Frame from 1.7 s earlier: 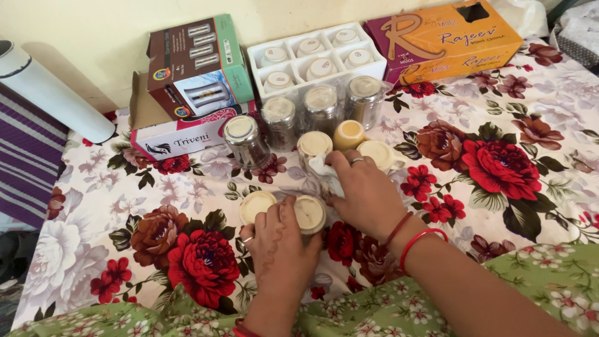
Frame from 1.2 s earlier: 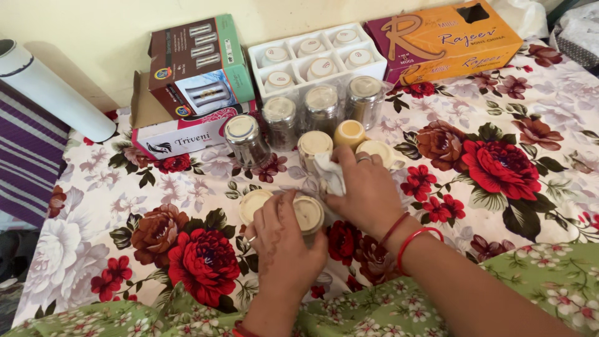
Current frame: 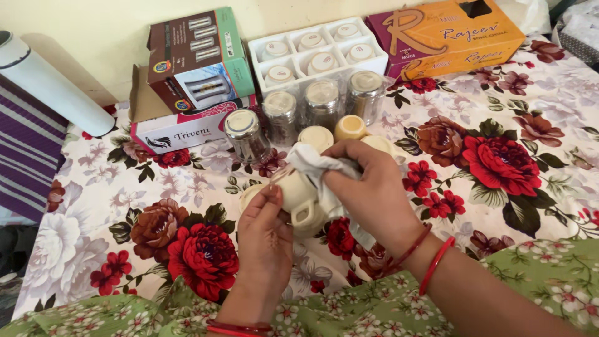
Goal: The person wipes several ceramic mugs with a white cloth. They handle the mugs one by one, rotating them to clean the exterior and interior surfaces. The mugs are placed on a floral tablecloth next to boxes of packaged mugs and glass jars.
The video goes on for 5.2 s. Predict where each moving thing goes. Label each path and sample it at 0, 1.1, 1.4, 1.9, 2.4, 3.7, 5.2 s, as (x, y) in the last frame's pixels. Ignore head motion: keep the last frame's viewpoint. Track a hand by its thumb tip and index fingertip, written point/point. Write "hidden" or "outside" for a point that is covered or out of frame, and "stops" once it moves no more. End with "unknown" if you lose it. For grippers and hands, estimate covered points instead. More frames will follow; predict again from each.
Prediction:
white cloth: (318, 170) (293, 180) (274, 194) (290, 181) (333, 224) (304, 176) (339, 226)
cream mug with brown pattern: (298, 192) (297, 219) (278, 213) (288, 223) (293, 208) (259, 194) (296, 193)
left hand: (274, 190)/(281, 186) (234, 189)/(304, 185) (221, 194)/(277, 184) (230, 192)/(295, 184) (252, 192)/(275, 192) (214, 199)/(258, 184) (301, 202)/(282, 170)
right hand: (329, 176)/(326, 161) (304, 186)/(307, 166) (291, 214)/(283, 185) (296, 193)/(304, 165) (320, 181)/(300, 192) (322, 181)/(326, 163) (326, 183)/(314, 189)

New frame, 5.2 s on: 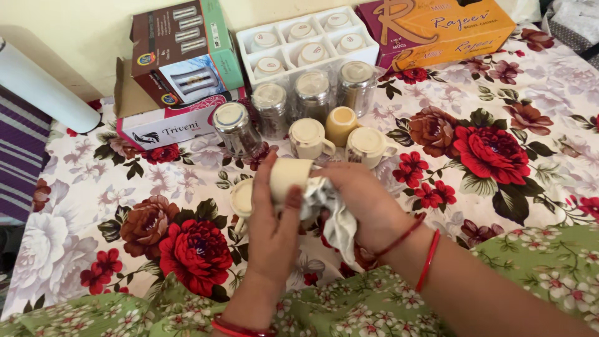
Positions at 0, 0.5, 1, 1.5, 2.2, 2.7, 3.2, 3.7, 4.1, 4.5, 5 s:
white cloth: (333, 213) (342, 208) (282, 196) (333, 207) (291, 189) (326, 197) (310, 188) (313, 196) (291, 188) (330, 213) (304, 142)
cream mug with brown pattern: (290, 181) (296, 181) (272, 196) (284, 186) (276, 190) (284, 176) (279, 180) (279, 173) (282, 186) (287, 176) (292, 185)
left hand: (295, 189)/(276, 158) (304, 193)/(284, 154) (243, 170)/(273, 187) (273, 181)/(271, 160) (249, 176)/(287, 190) (274, 179)/(270, 160) (263, 174)/(277, 170) (272, 172)/(283, 179) (260, 173)/(290, 189) (289, 189)/(272, 159) (292, 189)/(275, 165)
right hand: (320, 171)/(308, 178) (323, 167)/(310, 169) (298, 213)/(278, 209) (321, 169)/(306, 175) (308, 204)/(289, 200) (312, 174)/(295, 160) (305, 189)/(293, 177) (305, 185)/(294, 168) (313, 192)/(293, 189) (318, 179)/(305, 170) (309, 159)/(299, 137)

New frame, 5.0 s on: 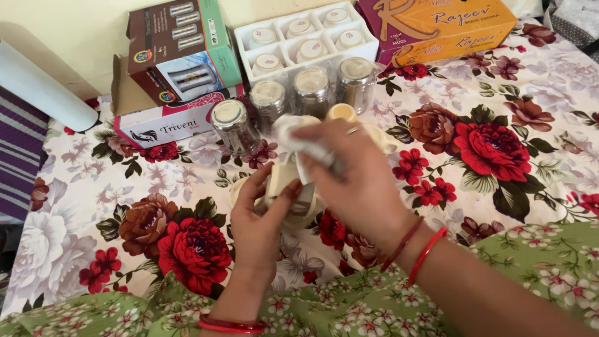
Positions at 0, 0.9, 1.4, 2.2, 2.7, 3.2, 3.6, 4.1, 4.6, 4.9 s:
white cloth: (301, 142) (299, 165) (334, 160) (314, 159) (309, 163) (300, 167) (311, 159) (313, 143) (333, 175) (343, 189)
cream mug with brown pattern: (290, 185) (288, 188) (291, 180) (294, 190) (298, 193) (297, 196) (302, 193) (302, 189) (309, 195) (302, 180)
left hand: (290, 190)/(273, 165) (302, 199)/(285, 169) (277, 178)/(285, 173) (323, 204)/(286, 165) (324, 205)/(284, 167) (329, 204)/(289, 168) (329, 206)/(291, 169) (326, 206)/(288, 169) (333, 218)/(265, 160) (311, 199)/(295, 190)
right hand: (307, 159)/(297, 137) (313, 180)/(287, 158) (331, 143)/(321, 124) (329, 172)/(308, 159) (321, 175)/(301, 166) (310, 182)/(292, 169) (323, 166)/(306, 160) (324, 159)/(306, 140) (313, 157)/(312, 143) (323, 149)/(314, 151)

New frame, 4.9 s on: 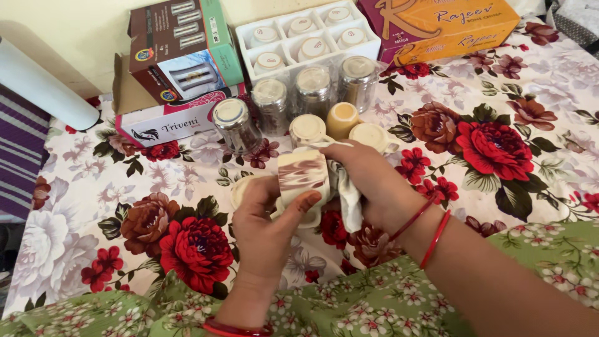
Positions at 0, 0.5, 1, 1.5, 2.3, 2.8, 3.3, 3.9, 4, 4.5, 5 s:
white cloth: (344, 187) (268, 185) (267, 186) (335, 213) (309, 149) (291, 203) (337, 206) (296, 154) (307, 152) (380, 114) (347, 136)
cream mug with brown pattern: (303, 178) (274, 206) (271, 212) (294, 199) (278, 181) (276, 198) (287, 178) (287, 182) (292, 182) (323, 194) (300, 176)
left hand: (313, 197)/(297, 188) (225, 188)/(269, 180) (225, 175)/(267, 181) (251, 177)/(283, 188) (232, 167)/(275, 159) (245, 173)/(280, 178) (284, 180)/(270, 154) (296, 189)/(275, 161) (303, 191)/(280, 163) (341, 210)/(309, 162) (320, 188)/(280, 152)
right hand: (325, 146)/(316, 149) (286, 211)/(263, 177) (285, 211)/(262, 173) (312, 167)/(293, 179) (319, 158)/(306, 145) (311, 210)/(286, 199) (312, 171)/(301, 159) (306, 174)/(305, 144) (306, 167)/(316, 141) (384, 126)/(393, 99) (350, 147)/(353, 128)

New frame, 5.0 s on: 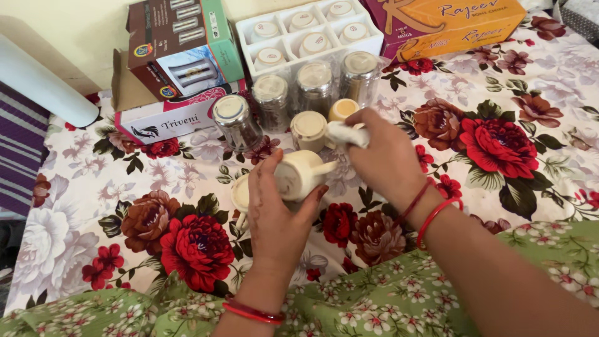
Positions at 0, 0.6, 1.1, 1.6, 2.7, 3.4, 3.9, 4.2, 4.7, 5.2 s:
white cloth: (347, 134) (336, 164) (288, 132) (276, 135) (301, 128) (324, 152) (322, 143) (305, 172) (282, 160) (291, 162)
cream mug with brown pattern: (299, 175) (292, 164) (262, 145) (257, 152) (263, 147) stops
cream mug with brown pattern: (310, 130) (310, 130) (310, 130) (310, 130) (299, 161) (304, 189) (296, 177) (285, 172) (280, 188) (287, 200)
left hand: (320, 187)/(279, 151) (309, 177)/(275, 135) (275, 161)/(256, 119) (265, 171)/(250, 131) (286, 135)/(297, 149) (273, 162)/(289, 162) (256, 160)/(280, 160) (249, 158)/(272, 158) (253, 163)/(274, 153) (229, 159)/(285, 150)
right hand: (350, 145)/(353, 126) (330, 142)/(325, 126) (285, 147)/(283, 120) (285, 146)/(276, 127) (294, 154)/(302, 112) (324, 157)/(322, 144) (327, 158)/(314, 139) (320, 192)/(305, 175) (306, 187)/(285, 165) (304, 177)/(285, 153)

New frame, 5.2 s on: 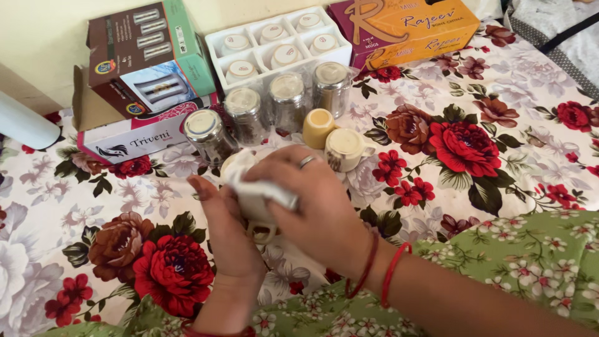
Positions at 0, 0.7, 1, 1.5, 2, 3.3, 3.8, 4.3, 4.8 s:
white cloth: (256, 187) (311, 179) (251, 170) (323, 195) (298, 136) (290, 186) (315, 197) (285, 208) (325, 201)
cream mug with brown pattern: (259, 220) (270, 185) (264, 200) (271, 174) (254, 180) (260, 192) (272, 184) (264, 204) (272, 179)
left hand: (191, 186)/(253, 170) (250, 183)/(264, 178) (248, 187)/(252, 165) (231, 175)/(251, 161) (214, 173)/(261, 159) (231, 165)/(265, 186) (249, 176)/(259, 162) (239, 168)/(271, 194) (283, 188)/(254, 149)
right hand: (271, 201)/(250, 178) (298, 156)/(290, 147) (271, 204)/(244, 172) (307, 155)/(283, 163) (308, 148)/(298, 125) (280, 197)/(278, 180) (297, 178)/(288, 164) (297, 201)/(276, 207) (303, 172)/(290, 171)

